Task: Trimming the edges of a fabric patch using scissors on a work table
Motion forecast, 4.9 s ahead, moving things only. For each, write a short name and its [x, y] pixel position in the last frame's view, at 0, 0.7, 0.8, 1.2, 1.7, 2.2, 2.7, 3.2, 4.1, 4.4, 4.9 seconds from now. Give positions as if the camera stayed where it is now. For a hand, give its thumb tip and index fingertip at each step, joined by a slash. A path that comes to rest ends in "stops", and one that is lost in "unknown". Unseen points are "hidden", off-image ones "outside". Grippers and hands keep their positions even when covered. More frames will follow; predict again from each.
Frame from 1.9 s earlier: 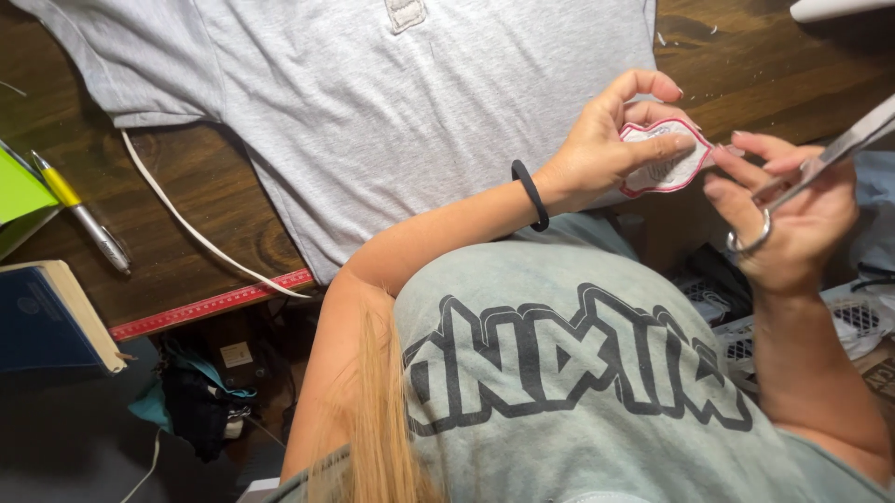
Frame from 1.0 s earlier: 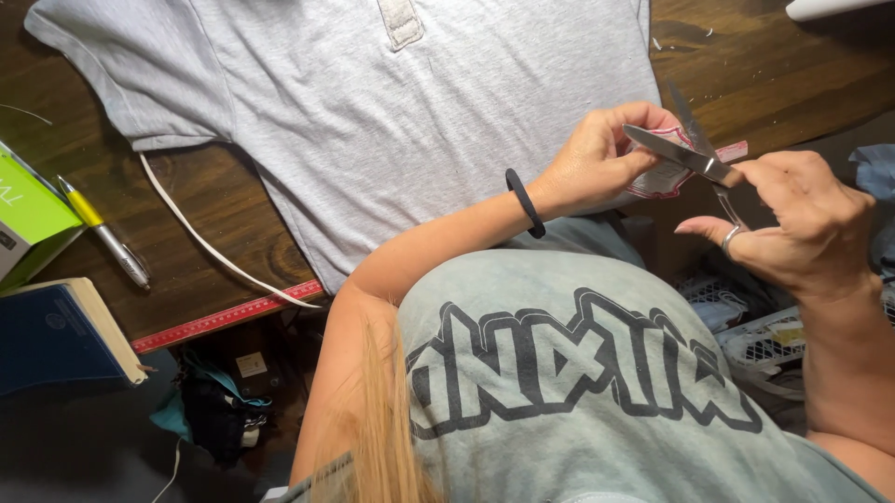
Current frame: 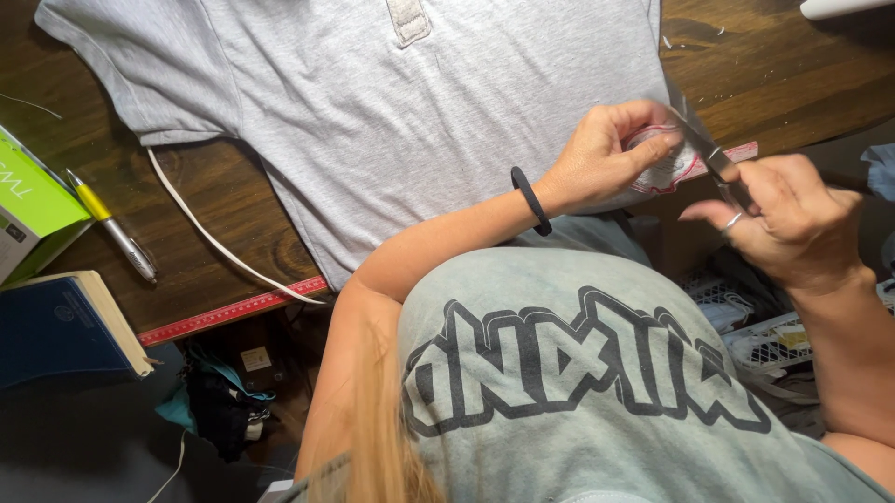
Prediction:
red-edged embroidered fabric patch: [661, 159] [661, 172] [660, 173] [656, 177] [654, 181] [655, 177] [660, 154] [662, 138] [662, 171] stops
large metal scissors: [713, 156] [736, 165] [737, 165] [736, 172] [733, 179] [767, 138] [791, 123] [806, 105] [716, 165] stops
left hand: [679, 138]/[678, 141] [688, 162]/[699, 154] [687, 165]/[699, 154] [687, 168]/[692, 166] [679, 177]/[680, 177] [690, 166]/[695, 165] [688, 138]/[688, 140] [673, 137]/[654, 105] [662, 165]/[682, 153] stops
right hand: [683, 213]/[735, 171] [714, 214]/[766, 165] [715, 214]/[765, 168] [722, 211]/[768, 174] [726, 218]/[766, 181] [743, 196]/[784, 159] [675, 170]/[735, 159] [675, 164]/[735, 149] [702, 217]/[757, 163] [702, 210]/[752, 164] [703, 209]/[749, 169]

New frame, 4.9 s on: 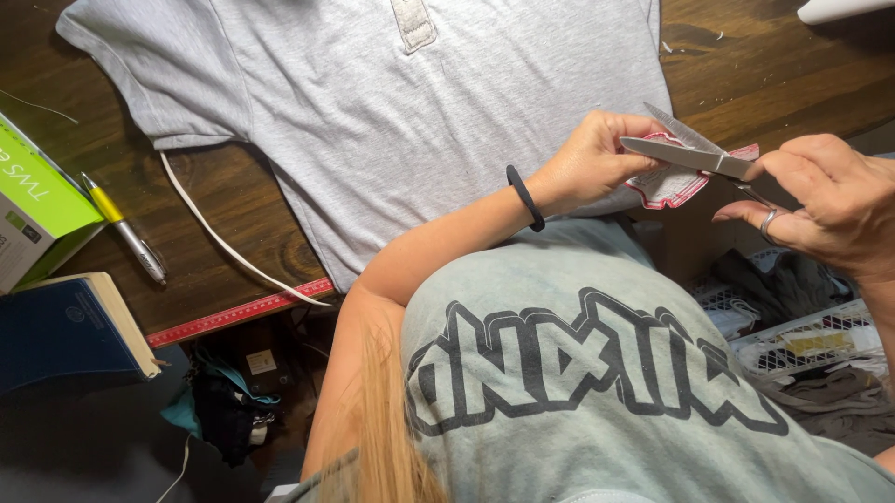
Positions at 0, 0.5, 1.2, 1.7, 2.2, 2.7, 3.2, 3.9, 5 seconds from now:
large metal scissors: [720, 163] [724, 163] [720, 162] [816, 114] [716, 166] [714, 170] [740, 165] [721, 172] [725, 181]
left hand: [673, 163]/[685, 154] [669, 153]/[691, 140] [671, 147]/[688, 146] [674, 135]/[688, 138] [678, 156]/[693, 152] [673, 157]/[690, 154] [680, 155]/[702, 152] [674, 172]/[687, 164] [673, 173]/[680, 166]
right hand: [712, 208]/[759, 168] [705, 213]/[757, 169] [701, 210]/[749, 173] [742, 186]/[801, 156] [691, 220]/[742, 173] [692, 223]/[742, 184] [708, 229]/[769, 178] [701, 212]/[749, 172] [702, 225]/[753, 183]

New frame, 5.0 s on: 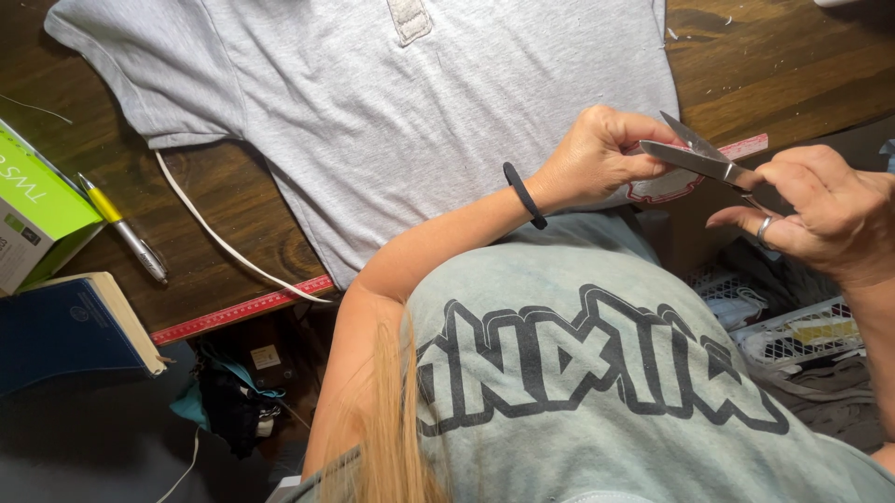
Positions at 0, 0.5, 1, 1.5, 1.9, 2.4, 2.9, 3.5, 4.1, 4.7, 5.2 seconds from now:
red-edged embroidered fabric patch: [664, 173] [664, 175] [665, 172] [672, 152] [666, 158] [669, 159] [666, 151] [659, 144] [657, 149] [660, 152] [661, 157]
large metal scissors: [729, 170] [727, 173] [735, 164] [822, 126] [830, 104] [819, 98] [816, 93] [734, 148] [722, 146] [728, 155] [729, 152]
left hand: [675, 163]/[682, 156] [672, 164]/[683, 159] [687, 158]/[703, 157] [693, 131]/[686, 134] [693, 160]/[690, 155] [686, 164]/[676, 148] [681, 144]/[688, 143] [674, 142]/[692, 130] [675, 143]/[693, 135] [678, 147]/[694, 146] [677, 144]/[694, 145]
right hand: [705, 216]/[758, 172] [707, 217]/[752, 174] [711, 216]/[753, 171] [702, 161]/[763, 154] [708, 143]/[772, 134] [704, 108]/[780, 102] [700, 127]/[762, 118] [720, 200]/[761, 144] [703, 196]/[753, 150] [708, 212]/[761, 161] [711, 201]/[758, 158]

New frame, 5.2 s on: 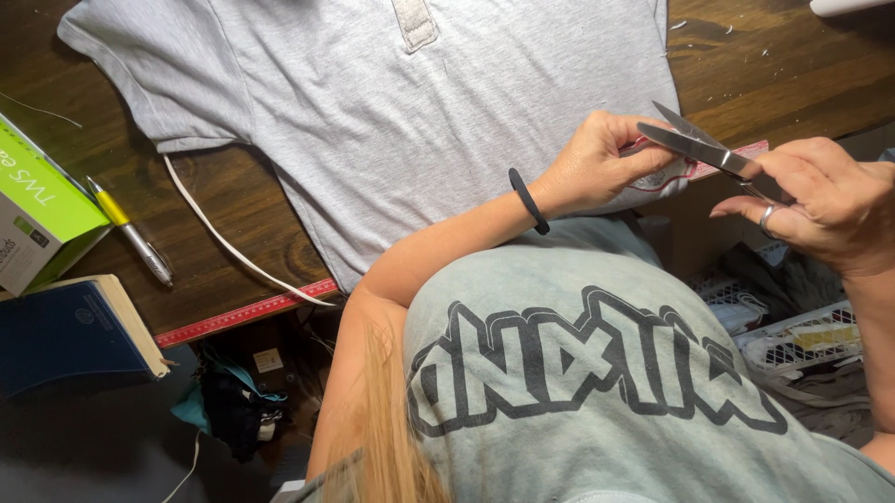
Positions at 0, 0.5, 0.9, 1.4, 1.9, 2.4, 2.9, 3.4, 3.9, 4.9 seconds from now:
red-edged embroidered fabric patch: [659, 163] [656, 165] [656, 164] [657, 169] [669, 162] [664, 155] [664, 157] [662, 158] [663, 160] [583, 116]
large metal scissors: [726, 159] [717, 165] [718, 162] [715, 167] [736, 160] [713, 156] [715, 159] [712, 162] [711, 164] [770, 180]
left hand: [675, 151]/[691, 152] [671, 160]/[689, 155] [673, 154]/[688, 155] [679, 167]/[695, 165] [673, 141]/[688, 138] [669, 145]/[688, 132] [670, 142]/[690, 138] [669, 146]/[686, 140] [672, 148]/[691, 146] [574, 32]/[559, 44]
right hand: [709, 207]/[754, 165] [698, 219]/[748, 174] [700, 212]/[744, 169] [695, 222]/[742, 176] [708, 209]/[762, 164] [680, 217]/[742, 162] [686, 210]/[740, 167] [681, 221]/[735, 168] [681, 224]/[736, 175] [705, 229]/[740, 202]

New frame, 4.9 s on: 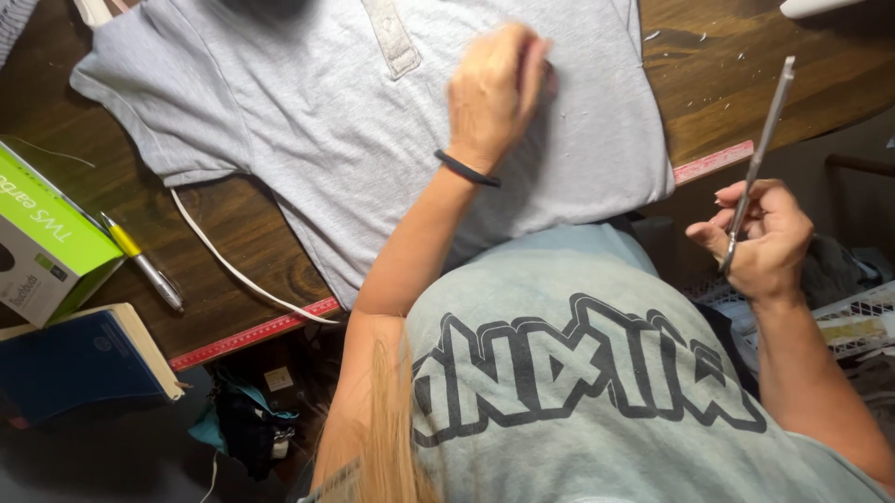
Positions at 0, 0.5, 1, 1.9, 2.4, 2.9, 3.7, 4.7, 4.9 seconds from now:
red-edged embroidered fabric patch: [557, 123] [516, 104] [516, 104] [516, 104] [426, 143] [434, 186] [415, 171] [491, 98] [514, 68]
large metal scissors: [752, 175] outside outside outside hidden hidden hidden hidden hidden
left hand: [541, 44]/[529, 56] [713, 275]/[755, 282] [701, 228]/[742, 156] [599, 197]/[587, 150] [400, 155]/[418, 142] [409, 195]/[409, 163] outside [484, 110]/[466, 75] [504, 81]/[483, 47]
right hand: [692, 226]/[726, 198] [851, 290]/[876, 270] [826, 268]/[849, 268] outside unknown

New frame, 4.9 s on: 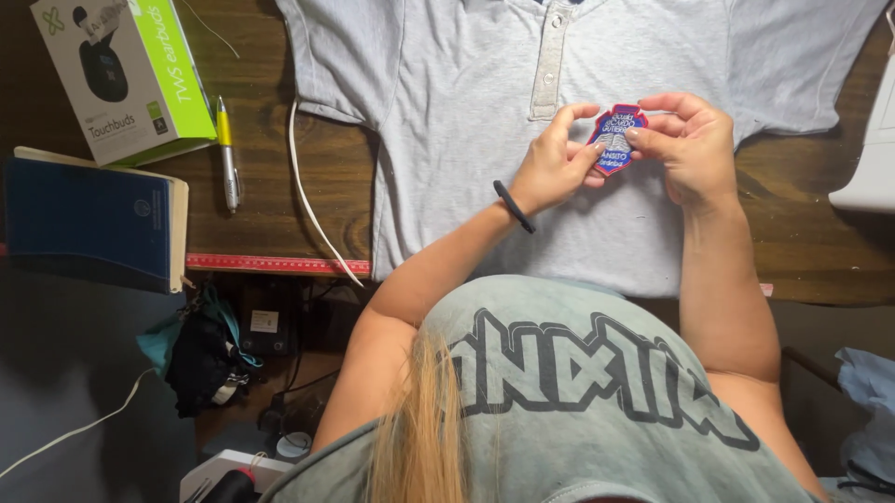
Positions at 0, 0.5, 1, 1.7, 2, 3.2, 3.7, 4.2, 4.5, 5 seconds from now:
red-edged embroidered fabric patch: [614, 140] [630, 131] [628, 116] [626, 116] [627, 116] [639, 165] [633, 151] [636, 155] [645, 176] [637, 193]
large metal scissors: hidden hidden hidden hidden hidden hidden hidden hidden [758, 288] [678, 247]
left hand: [602, 146]/[595, 114] [618, 113]/[615, 103] [633, 216]/[622, 149] [633, 229]/[617, 146] [630, 229]/[616, 147] [670, 168]/[661, 171] [667, 155]/[656, 155] [667, 160]/[659, 161] [673, 188]/[669, 193] [667, 212]/[658, 213]
right hand: [627, 133]/[641, 106] [644, 121]/[673, 107] [639, 105]/[661, 99] [642, 101]/[660, 95] [625, 102]/[642, 83] unknown

